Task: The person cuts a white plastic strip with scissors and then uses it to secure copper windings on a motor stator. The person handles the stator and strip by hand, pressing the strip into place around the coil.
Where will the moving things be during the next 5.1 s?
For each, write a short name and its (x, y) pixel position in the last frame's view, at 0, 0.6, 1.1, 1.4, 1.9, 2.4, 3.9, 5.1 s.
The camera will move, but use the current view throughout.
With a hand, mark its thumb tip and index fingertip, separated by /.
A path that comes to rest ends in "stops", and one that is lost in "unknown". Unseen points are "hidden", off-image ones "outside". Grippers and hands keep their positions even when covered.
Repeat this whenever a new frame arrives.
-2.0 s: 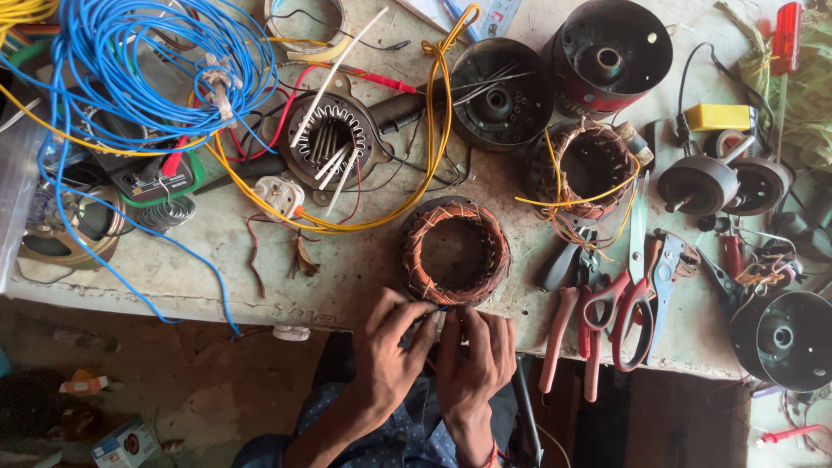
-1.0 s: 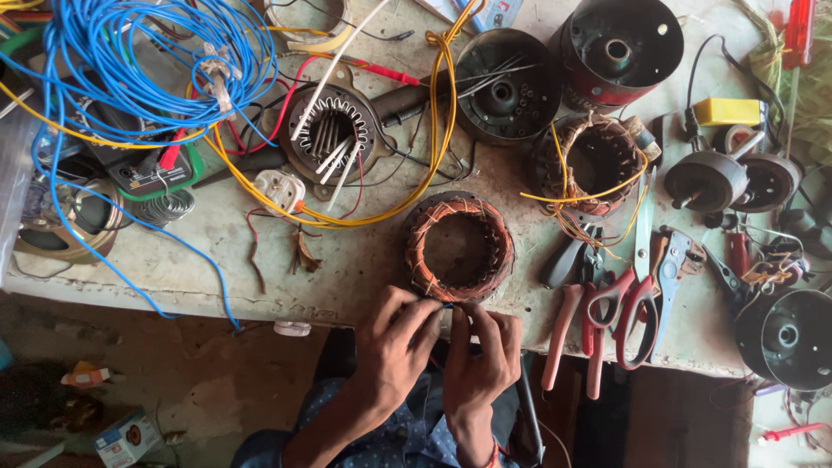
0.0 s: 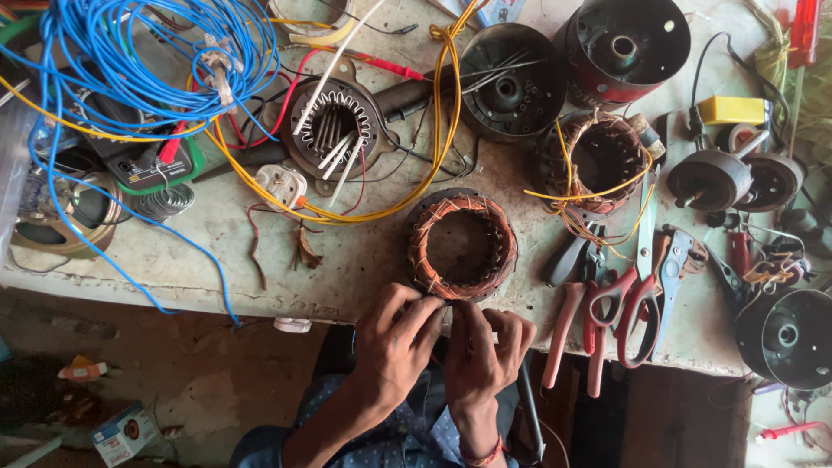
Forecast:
short blue lead wire: (450, 302) (451, 302) (450, 300) (448, 298) (452, 298) (451, 298) (461, 305) (466, 308)
left hand: (442, 310)/(439, 297) (443, 310)/(438, 296) (442, 308)/(437, 292) (442, 307)/(438, 293) (441, 306)/(440, 288) (441, 304)/(437, 291) (450, 317)/(452, 297) (463, 317)/(460, 299)
right hand: (461, 311)/(468, 300) (465, 308)/(463, 309) (458, 314)/(467, 300) (455, 305)/(467, 297) (461, 304)/(462, 300) (458, 311)/(469, 299) (475, 314)/(461, 317) (478, 318)/(461, 326)

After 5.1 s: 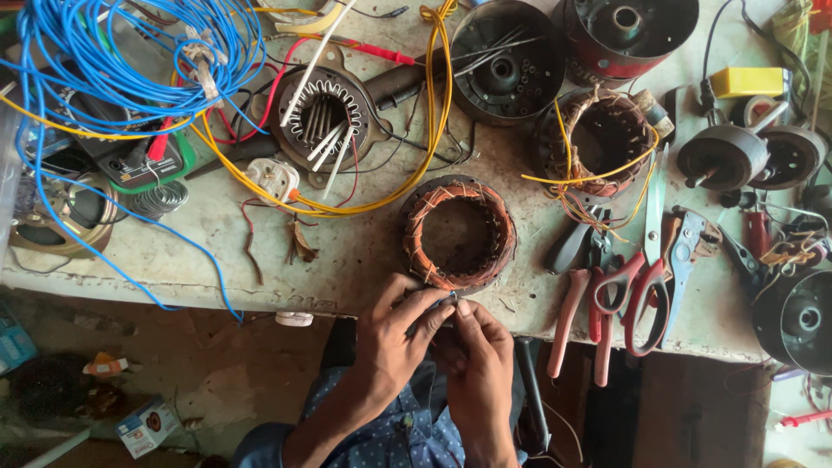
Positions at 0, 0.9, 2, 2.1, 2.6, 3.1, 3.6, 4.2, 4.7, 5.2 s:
short blue lead wire: (452, 298) (453, 298) (456, 293) (459, 294) (458, 294) (460, 298) (463, 300) (465, 303) (468, 308) (474, 309)
left hand: (449, 306)/(445, 288) (448, 307)/(446, 287) (449, 306)/(453, 282) (450, 307)/(453, 284) (451, 303)/(448, 285) (457, 303)/(454, 290) (449, 316)/(456, 294) (458, 310)/(456, 300) (449, 324)/(460, 308) (466, 315)/(467, 299)
right hand: (466, 308)/(449, 316) (471, 315)/(462, 300) (461, 316)/(463, 293) (463, 315)/(469, 292) (468, 303)/(477, 293) (469, 305)/(478, 293) (471, 303)/(481, 295) (475, 309)/(486, 300) (477, 313)/(488, 304) (480, 315)/(491, 306)

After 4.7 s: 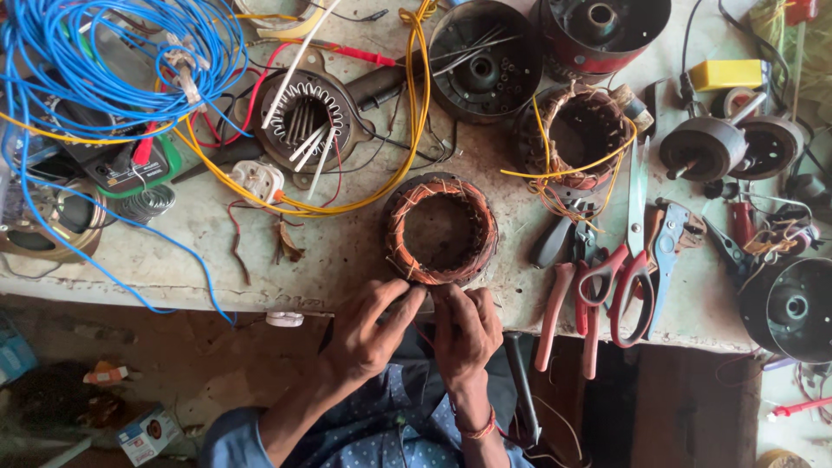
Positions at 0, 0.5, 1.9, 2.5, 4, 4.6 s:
short blue lead wire: (428, 287) (432, 288) (431, 290) (426, 287) (406, 300) (425, 296)
white plastic sleeve strip: hidden hidden hidden hidden (375, 313) (410, 303)
left hand: (408, 303)/(417, 285) (423, 293)/(421, 275) (422, 291)/(422, 285) (420, 294)/(421, 286) (376, 321)/(374, 300) (400, 314)/(403, 296)

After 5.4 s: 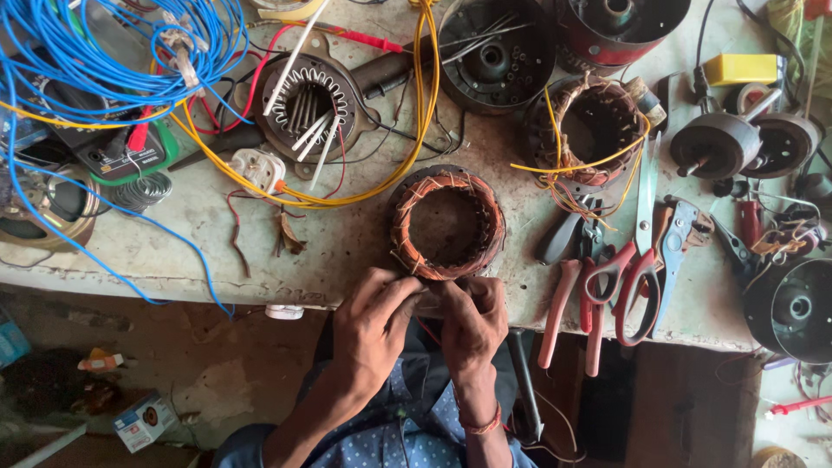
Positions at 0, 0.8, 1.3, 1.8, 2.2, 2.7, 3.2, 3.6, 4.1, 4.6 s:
short blue lead wire: (428, 286) (429, 283) (433, 280) (429, 280) (428, 279) (429, 300) (437, 313) (444, 312) (435, 325) (450, 313)
white plastic sleeve strip: hidden hidden hidden hidden hidden (423, 299) (429, 313) (411, 314) hidden hidden
left hand: (416, 295)/(416, 281) (416, 292)/(418, 278) (412, 293)/(426, 271) (416, 289)/(420, 273) (414, 286)/(416, 274) (419, 299)/(418, 285) (421, 321)/(426, 305) (404, 320)/(407, 307) (421, 341)/(426, 315) (423, 327)/(417, 322)
right hand: (449, 295)/(444, 280) (443, 288)/(449, 281) (442, 290)/(450, 277) (433, 290)/(443, 276) (439, 298)/(449, 284) (438, 301)/(446, 285) (447, 319)/(450, 310) (492, 312)/(489, 309) (451, 331)/(452, 319) (479, 307)/(474, 305)

